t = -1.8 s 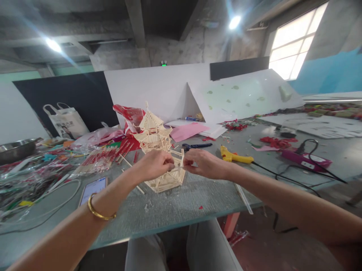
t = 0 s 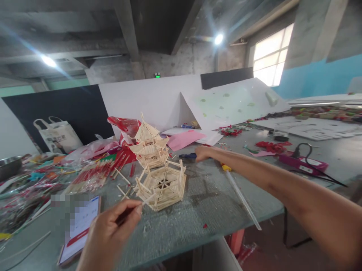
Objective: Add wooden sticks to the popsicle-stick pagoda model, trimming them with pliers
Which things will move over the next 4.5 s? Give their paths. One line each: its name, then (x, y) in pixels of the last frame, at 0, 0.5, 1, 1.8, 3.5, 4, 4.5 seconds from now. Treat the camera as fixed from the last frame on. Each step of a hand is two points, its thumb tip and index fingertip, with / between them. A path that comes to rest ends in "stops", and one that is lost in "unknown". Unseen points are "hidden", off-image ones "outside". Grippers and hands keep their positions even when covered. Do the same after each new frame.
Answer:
dark blue cutting pliers: (192, 157) (250, 233) (254, 220) (241, 212) (205, 153) hidden hidden
short wooden stick: (147, 200) (169, 202) (206, 185) (195, 187) hidden hidden hidden
left hand: (142, 211)/(142, 212) (167, 208)/(168, 214) (203, 190)/(203, 191) (201, 186)/(197, 182) (185, 132)/(183, 133) unknown
right hand: (191, 156)/(195, 156) (269, 260)/(253, 247) (263, 246)/(264, 252) (247, 227)/(251, 229) (196, 155)/(202, 158) unknown

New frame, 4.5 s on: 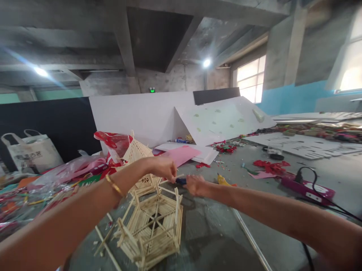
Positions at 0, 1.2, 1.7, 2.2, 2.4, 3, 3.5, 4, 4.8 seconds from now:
dark blue cutting pliers: hidden (177, 193) (187, 196) stops
short wooden stick: hidden hidden hidden hidden (167, 218) (163, 227) (162, 230) (162, 233) (162, 229)
left hand: (172, 182)/(171, 183) (155, 229)/(156, 234) (155, 227)/(156, 231) (155, 228)/(155, 234) (153, 231)/(154, 235) (152, 233)/(151, 241) stops

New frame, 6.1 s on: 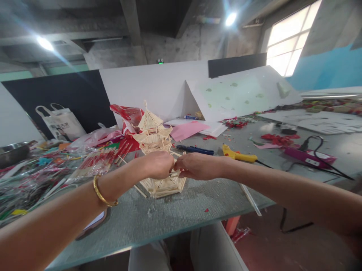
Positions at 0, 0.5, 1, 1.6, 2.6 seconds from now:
right hand: (181, 176)/(174, 174) (183, 174)/(177, 169) (200, 157)/(200, 156) (202, 156)/(205, 156) (203, 157)/(205, 157)

